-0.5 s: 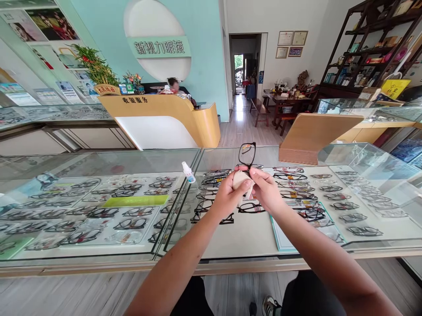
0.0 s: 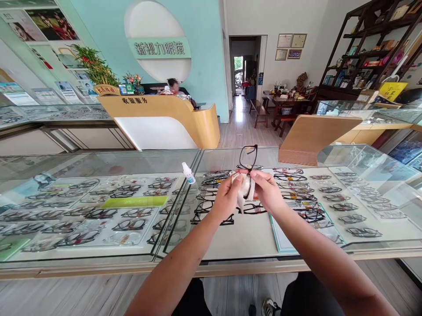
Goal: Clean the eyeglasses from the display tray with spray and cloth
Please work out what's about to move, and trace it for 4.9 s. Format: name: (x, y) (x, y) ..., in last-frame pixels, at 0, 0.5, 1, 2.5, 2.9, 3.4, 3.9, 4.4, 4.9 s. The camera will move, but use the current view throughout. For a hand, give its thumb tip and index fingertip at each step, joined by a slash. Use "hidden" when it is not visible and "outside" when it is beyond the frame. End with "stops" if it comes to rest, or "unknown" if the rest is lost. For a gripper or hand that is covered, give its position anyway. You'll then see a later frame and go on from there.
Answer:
black rectangular eyeglasses: (247, 171) (248, 168) (247, 172) (262, 111) (257, 114) (266, 109) (247, 128) (243, 133) (246, 129)
beige cleaning cloth: (243, 188) (246, 184) (241, 187) (252, 139) (251, 138) (250, 141) (228, 137) (227, 132) (229, 136)
left hand: (244, 175)/(249, 177) (257, 188)/(254, 173) (243, 176)/(247, 177) (266, 151)/(269, 134) (263, 127)/(262, 126) (241, 116)/(254, 132) (216, 100)/(233, 110) (219, 103)/(229, 118) (237, 113)/(235, 116)
right hand: (251, 172)/(244, 181) (254, 169)/(246, 174) (249, 175)/(242, 183) (271, 102)/(248, 114) (264, 114)/(242, 121) (275, 103)/(259, 110) (250, 125)/(241, 129) (244, 129)/(236, 139) (249, 121)/(241, 137)

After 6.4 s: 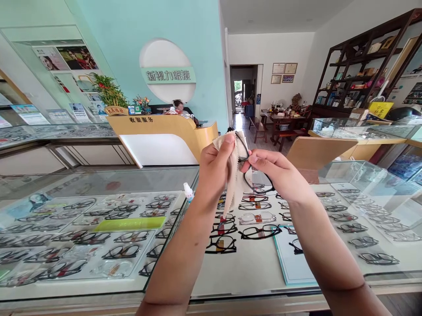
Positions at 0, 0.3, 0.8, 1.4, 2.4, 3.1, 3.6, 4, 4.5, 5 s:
black rectangular eyeglasses: (249, 160) (254, 161) (251, 157) (244, 164) (252, 162) (262, 148) (265, 155) (267, 159) (269, 146) (264, 145)
beige cleaning cloth: (233, 169) (237, 170) (237, 161) (232, 167) (239, 170) (224, 161) (226, 151) (226, 156) (234, 167) (235, 171)
left hand: (233, 133)/(241, 153) (240, 142)/(237, 150) (246, 146)/(241, 141) (230, 132)/(231, 153) (246, 154)/(240, 153) (213, 125)/(226, 139) (260, 170)/(237, 124) (261, 171)/(244, 127) (237, 142)/(233, 148) (237, 150)/(231, 150)
right hand: (248, 156)/(244, 174) (254, 156)/(251, 173) (253, 150)/(248, 167) (243, 161)/(241, 178) (253, 155)/(250, 171) (265, 141)/(256, 157) (268, 149)/(265, 170) (271, 154)/(272, 176) (275, 144)/(266, 163) (267, 146)/(262, 159)

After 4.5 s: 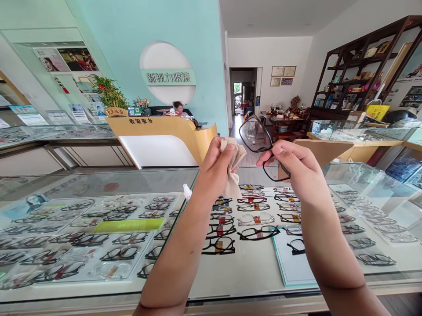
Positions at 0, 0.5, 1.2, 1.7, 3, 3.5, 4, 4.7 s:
black rectangular eyeglasses: (266, 148) (262, 148) (256, 143) (257, 146) (266, 158) (240, 135) (249, 128) (251, 130)
beige cleaning cloth: (233, 169) (234, 172) (237, 171) (237, 159) (226, 150) (197, 148) (206, 150) (211, 147)
left hand: (236, 145)/(232, 151) (236, 152)/(230, 152) (245, 152)/(242, 147) (245, 154)/(244, 151) (256, 167)/(238, 133) (237, 151)/(186, 117) (235, 147)/(202, 117) (237, 147)/(211, 121)
right hand: (272, 147)/(264, 165) (265, 148)/(260, 161) (248, 160)/(249, 169) (248, 159)/(249, 167) (277, 154)/(272, 163) (263, 158)/(283, 120) (273, 150)/(294, 112) (272, 151)/(294, 116)

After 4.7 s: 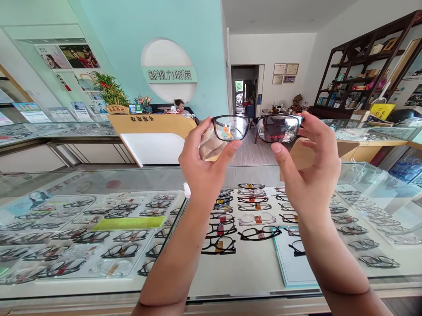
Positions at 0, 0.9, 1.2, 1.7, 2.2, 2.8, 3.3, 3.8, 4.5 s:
black rectangular eyeglasses: (255, 127) (256, 131) (257, 132) (251, 128) (246, 128) (251, 132) (250, 131) (258, 134) (258, 135)
beige cleaning cloth: (212, 145) (211, 151) (214, 151) (211, 147) (211, 146) (210, 155) (210, 153) (217, 153) (221, 152)
left hand: (239, 145)/(212, 118) (249, 149)/(210, 121) (249, 150)/(213, 120) (241, 145)/(208, 114) (239, 144)/(206, 115) (247, 152)/(200, 123) (248, 151)/(206, 122) (246, 154)/(207, 121) (249, 153)/(213, 120)
right hand: (276, 150)/(300, 113) (271, 150)/(282, 120) (269, 152)/(280, 122) (270, 153)/(284, 119) (269, 155)/(286, 116) (286, 143)/(284, 119) (293, 139)/(284, 123) (310, 139)/(303, 124) (311, 141)/(299, 122)

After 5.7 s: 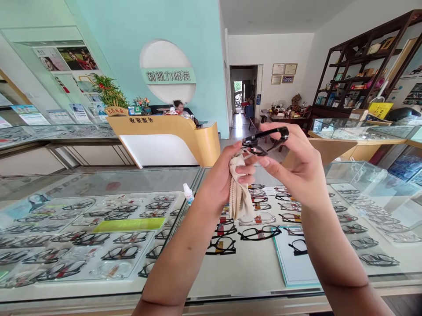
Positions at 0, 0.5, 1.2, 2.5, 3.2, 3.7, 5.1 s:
black rectangular eyeglasses: (262, 141) (255, 149) (265, 233) (267, 247) (263, 245) stops
beige cleaning cloth: (240, 191) (240, 193) (217, 203) (220, 203) (221, 203) (220, 203) (232, 190)
black rounded eyeglasses with red tag: (259, 233) (259, 233) (259, 233) (259, 233) (259, 233) (259, 228) (247, 188)
left hand: (244, 140)/(246, 153) (251, 144)/(253, 157) (224, 166)/(225, 174) (224, 171)/(225, 178) (225, 173)/(226, 179) (225, 173)/(227, 179) (246, 189)/(244, 190)
right hand: (260, 161)/(260, 136) (253, 167)/(252, 144) (269, 234)/(272, 231) (262, 227)/(263, 229) (265, 242)/(265, 242) (261, 227)/(262, 227) (257, 194)/(241, 190)

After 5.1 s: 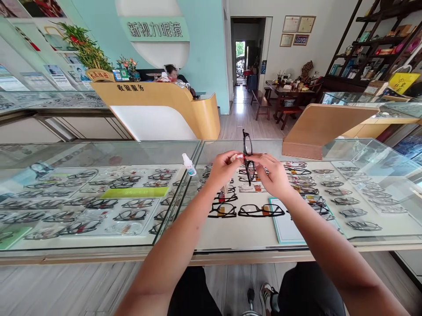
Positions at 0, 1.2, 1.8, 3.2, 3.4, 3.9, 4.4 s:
beige cleaning cloth: (232, 161) (216, 152) (236, 166) hidden hidden (188, 176) (228, 179)
black rounded eyeglasses with red tag: (249, 157) (251, 160) (256, 153) (282, 143) (282, 143) (283, 145) (275, 151)
small white spray bottle: (189, 165) (189, 165) (189, 165) (189, 165) (189, 167) (184, 149) (220, 154)
left hand: (247, 159)/(244, 161) (221, 146)/(219, 140) (239, 162)/(247, 148) (196, 151)/(170, 146) (198, 162)/(184, 156) (195, 146)/(192, 150) (229, 153)/(226, 155)
right hand: (258, 164)/(242, 160) (254, 163)/(255, 164) (261, 158)/(260, 161) (287, 142)/(285, 146) (286, 144)/(284, 145) (287, 145)/(284, 146) (276, 152)/(275, 154)

